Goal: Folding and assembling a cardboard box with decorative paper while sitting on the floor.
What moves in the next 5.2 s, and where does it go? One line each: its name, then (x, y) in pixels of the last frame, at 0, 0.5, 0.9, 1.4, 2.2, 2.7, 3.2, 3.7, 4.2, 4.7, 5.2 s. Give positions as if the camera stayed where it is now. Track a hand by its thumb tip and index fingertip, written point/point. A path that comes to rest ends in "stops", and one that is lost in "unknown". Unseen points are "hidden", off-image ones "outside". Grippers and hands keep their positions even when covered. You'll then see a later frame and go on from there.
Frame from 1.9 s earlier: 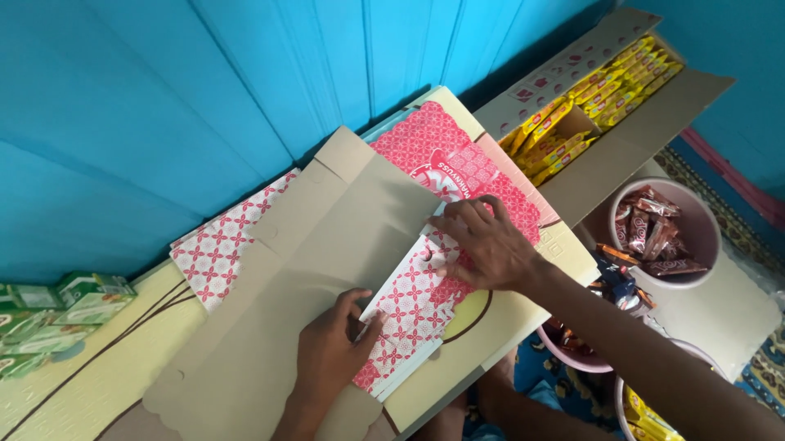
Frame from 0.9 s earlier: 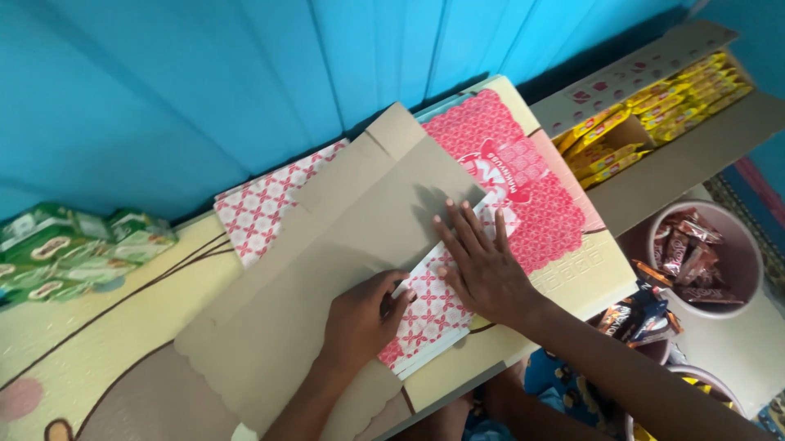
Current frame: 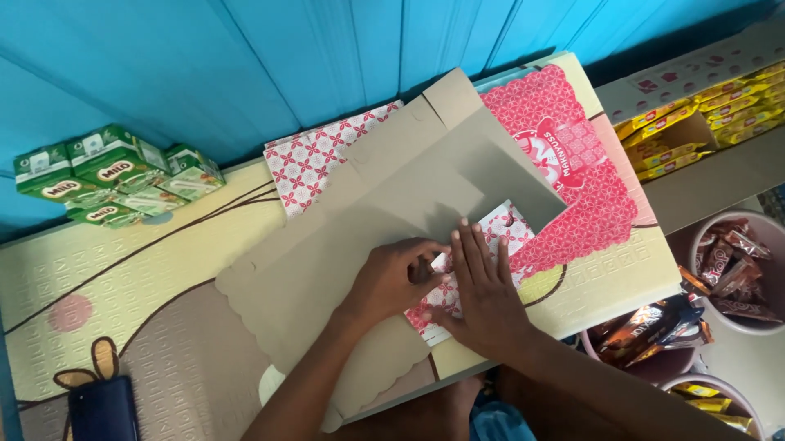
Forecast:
flat cardboard box blank with pink patterned outside: (380, 233) (380, 235) (382, 236) (381, 234) (381, 237) (381, 240) (383, 239) (379, 242) (383, 253) (393, 305) (408, 320)
left hand: (444, 282)/(443, 252) (438, 284)/(443, 253) (437, 284)/(442, 253) (439, 283)/(442, 256) (441, 283)/(442, 252) (440, 285)/(442, 255) (443, 288)/(446, 257) (431, 261)/(438, 243) (412, 271)/(418, 236) (451, 339)/(415, 292) (452, 335)/(398, 297)
right hand: (421, 311)/(452, 237) (432, 305)/(472, 227) (432, 301)/(480, 217) (423, 321)/(463, 221) (427, 324)/(458, 227) (426, 322)/(467, 219) (445, 310)/(475, 207) (463, 319)/(481, 211) (507, 297)/(503, 303) (503, 308)/(501, 303) (495, 345)/(505, 278)

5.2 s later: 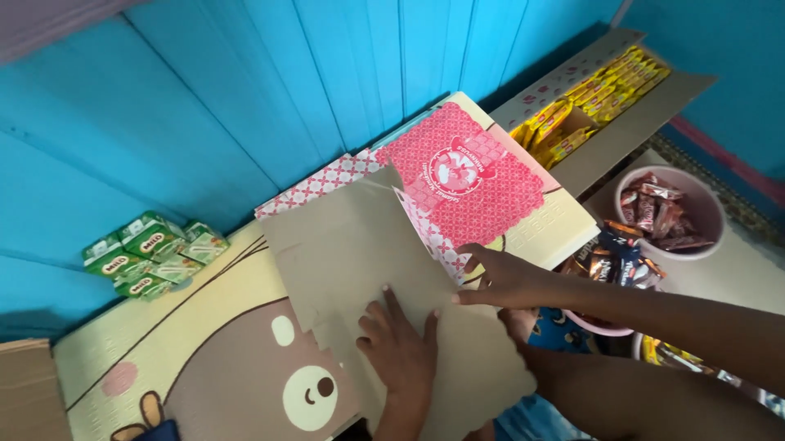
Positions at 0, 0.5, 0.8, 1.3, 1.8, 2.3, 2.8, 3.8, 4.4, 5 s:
flat cardboard box blank with pink patterned outside: (392, 306) (396, 297) (390, 291) (389, 281) (385, 275) (384, 275) (386, 271) (379, 283) (385, 275) (379, 275)
left hand: (434, 312)/(381, 290) (451, 298)/(422, 263) (446, 269)/(420, 226) (444, 267)/(417, 222) (434, 257)/(415, 221) (436, 262)/(420, 230) (410, 232)/(393, 197) (395, 221)/(371, 183) (398, 217)/(370, 178) (400, 214)/(369, 177)
right hand: (462, 301)/(462, 254) (484, 252)/(479, 244) (477, 257)/(471, 242) (456, 274)/(449, 251) (441, 249)/(448, 217) (426, 249)/(424, 232) (447, 211)/(447, 189) (378, 208)/(365, 165) (427, 230)/(417, 186) (424, 292)/(420, 225)

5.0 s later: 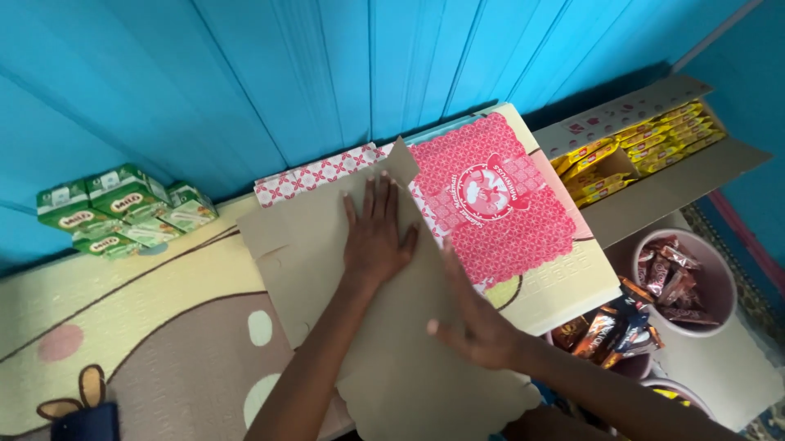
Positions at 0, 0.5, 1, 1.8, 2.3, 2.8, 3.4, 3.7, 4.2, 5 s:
flat cardboard box blank with pink patterned outside: (383, 296) (396, 305) (395, 311) (421, 304) (377, 260) (350, 289) (362, 273) (366, 268) (374, 261) (375, 250)
dark blue smartphone: (86, 424) (86, 424) (86, 424) (86, 424) (86, 424) (86, 424) (86, 424) (86, 424) (86, 424) outside
left hand: (414, 229)/(390, 183) (366, 232)/(365, 199) outside/(376, 437) (306, 379)/(297, 343) (247, 303)/(223, 273) (304, 421)/(275, 383) (310, 408)/(288, 375) (309, 409)/(296, 371) (312, 400)/(297, 369) outside
right hand: (431, 331)/(443, 257) (468, 359)/(454, 346) (497, 320)/(490, 294) (489, 364)/(490, 357) (429, 365)/(419, 348) (401, 362)/(383, 345) (411, 339)/(389, 332) (406, 334)/(387, 326) (405, 346)/(392, 330) (402, 342)/(390, 323)

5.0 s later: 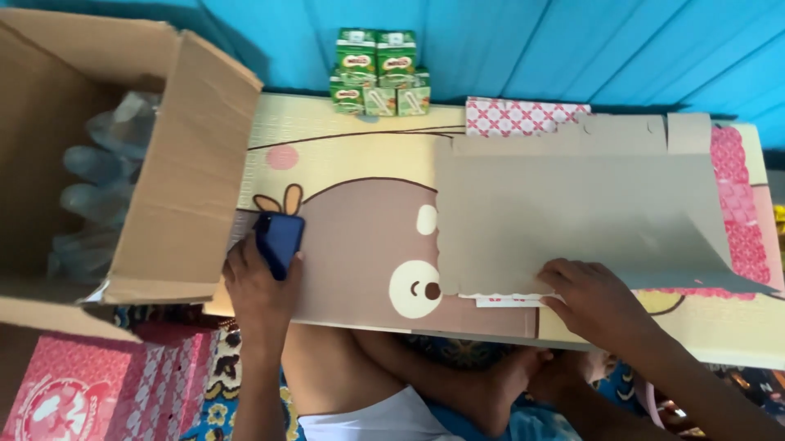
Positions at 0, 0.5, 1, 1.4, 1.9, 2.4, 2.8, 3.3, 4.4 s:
dark blue smartphone: (277, 245) (401, 412) outside outside (460, 430) (459, 433) (457, 432) (456, 435) (451, 437)
left hand: (300, 261)/(251, 235) outside/(414, 370) outside/(511, 415) outside/(516, 418) outside/(504, 399) outside/(507, 398) outside/(508, 401) outside/(510, 399) outside/(508, 408)
right hand: (550, 301)/(545, 280) (553, 297)/(548, 273) (546, 301)/(539, 271) (540, 356)/(518, 309) outside outside/(476, 437) outside/(477, 437) outside/(475, 438) outside

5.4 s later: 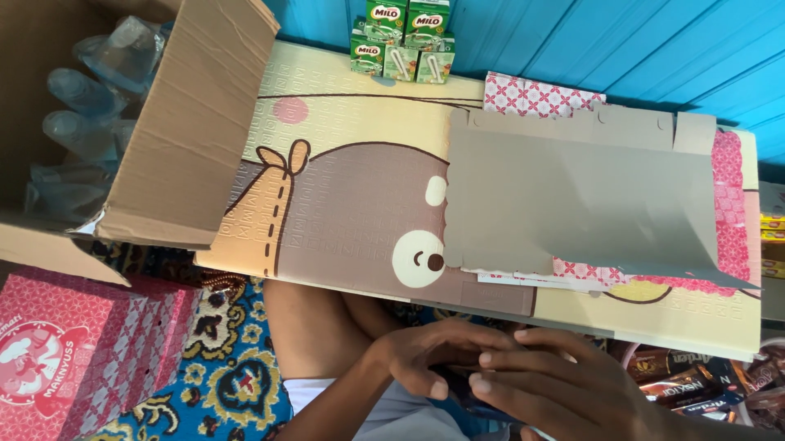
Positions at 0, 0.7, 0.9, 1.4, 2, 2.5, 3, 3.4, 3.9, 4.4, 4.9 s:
dark blue smartphone: (461, 386) (466, 361) (426, 298) (345, 183) (479, 294) (505, 353) (512, 359) (516, 357) (526, 353) (537, 352) (540, 350)
left hand: (434, 396)/(517, 355) (423, 391)/(490, 329) (403, 333)/(436, 262) (338, 213)/(328, 158) (429, 320)/(471, 279) (460, 372)/(528, 317) (464, 364)/(535, 315) (473, 363)/(546, 313) (478, 354)/(551, 307) (483, 349)/(561, 303) (486, 346)/(565, 300)
right hand: (510, 426)/(486, 389) (533, 397)/(508, 356) (586, 355)/(564, 291) (591, 302)/(582, 247) (521, 342)/(520, 292) (526, 377)/(511, 354) (531, 378)/(515, 351) (541, 381)/(526, 347) (540, 386)/(539, 339) (535, 383)/(550, 329) (539, 382)/(554, 328)

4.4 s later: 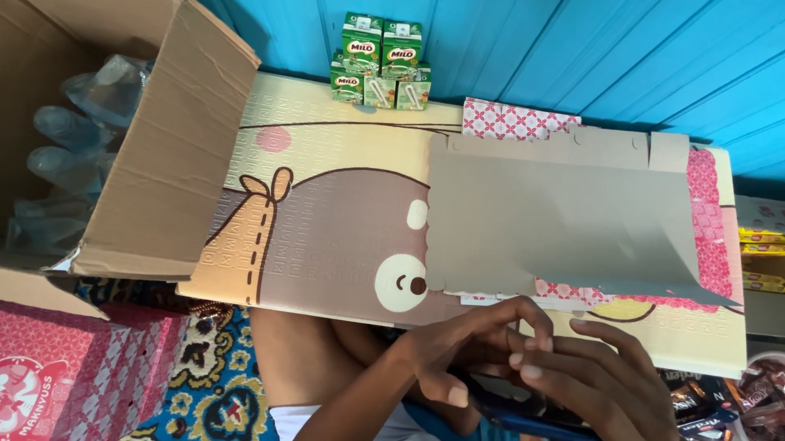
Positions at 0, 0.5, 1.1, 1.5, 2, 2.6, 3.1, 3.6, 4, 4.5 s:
flat cardboard box blank with pink patterned outside: (562, 213) (562, 213) (562, 213) (562, 213) (562, 213) (562, 213) (562, 213) (562, 213) (576, 222) (579, 220)
dark blue smartphone: (509, 404) (513, 401) (505, 393) (460, 398) (459, 405) (458, 414) (329, 233) (291, 190) (314, 194) (314, 194)
left hand: (457, 399)/(538, 345) (461, 395)/(542, 341) (479, 385)/(586, 303) (478, 387)/(591, 316) (453, 397)/(588, 320) (458, 401)/(546, 311) (336, 262)/(315, 197) (340, 215)/(321, 179) (469, 305)/(475, 280) (483, 288)/(488, 267)
right hand: (516, 427)/(528, 371) (519, 426)/(533, 370) (559, 435)/(534, 404) outside/(488, 417) outside/(468, 430) outside/(490, 422) (605, 291)/(572, 253) (622, 307)/(629, 287) (560, 307)/(549, 285) (552, 306)/(551, 280)

